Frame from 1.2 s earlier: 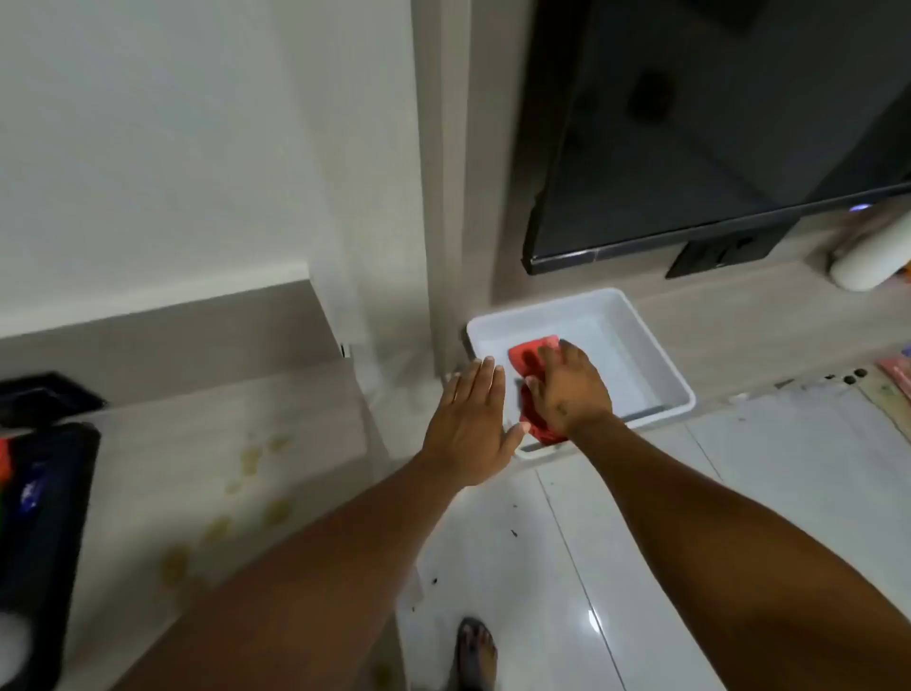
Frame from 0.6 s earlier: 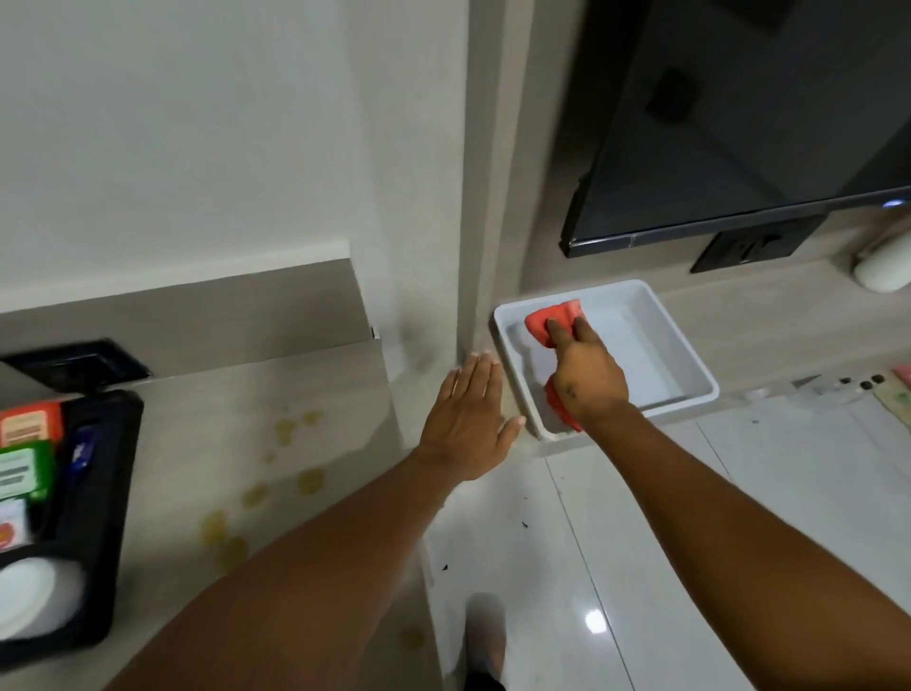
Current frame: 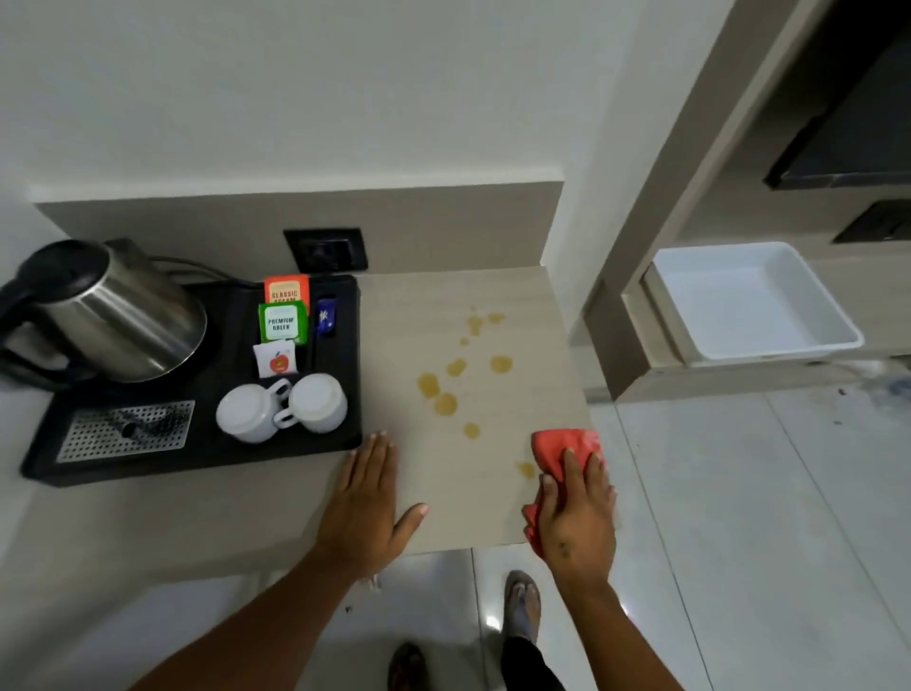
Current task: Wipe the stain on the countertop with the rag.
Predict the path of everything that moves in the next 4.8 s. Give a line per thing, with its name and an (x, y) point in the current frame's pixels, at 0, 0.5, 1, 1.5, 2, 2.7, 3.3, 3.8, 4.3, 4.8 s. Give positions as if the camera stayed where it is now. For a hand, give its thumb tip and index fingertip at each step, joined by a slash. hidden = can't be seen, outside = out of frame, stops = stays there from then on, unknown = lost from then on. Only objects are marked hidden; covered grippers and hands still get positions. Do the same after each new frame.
red rag: (562, 482) (551, 442) (522, 353) (485, 319) (452, 328) (463, 329) (465, 376) (517, 420) (544, 449) (555, 485)
left hand: (426, 501)/(391, 446) (421, 503)/(387, 444) (423, 502)/(385, 440) (421, 503)/(386, 442) (421, 504)/(386, 441) (421, 502)/(385, 441) (419, 505)/(381, 444) (393, 525)/(366, 464) (384, 517)/(366, 463) (398, 512)/(376, 460)
right hand: (554, 474)/(570, 451) (538, 423)/(555, 397) (505, 354)/(506, 328) (471, 321)/(457, 302) (443, 333)/(426, 319) (447, 330)/(436, 317) (443, 378)/(431, 362) (494, 407)/(493, 389) (529, 433)/(533, 411) (542, 478)/(536, 453)

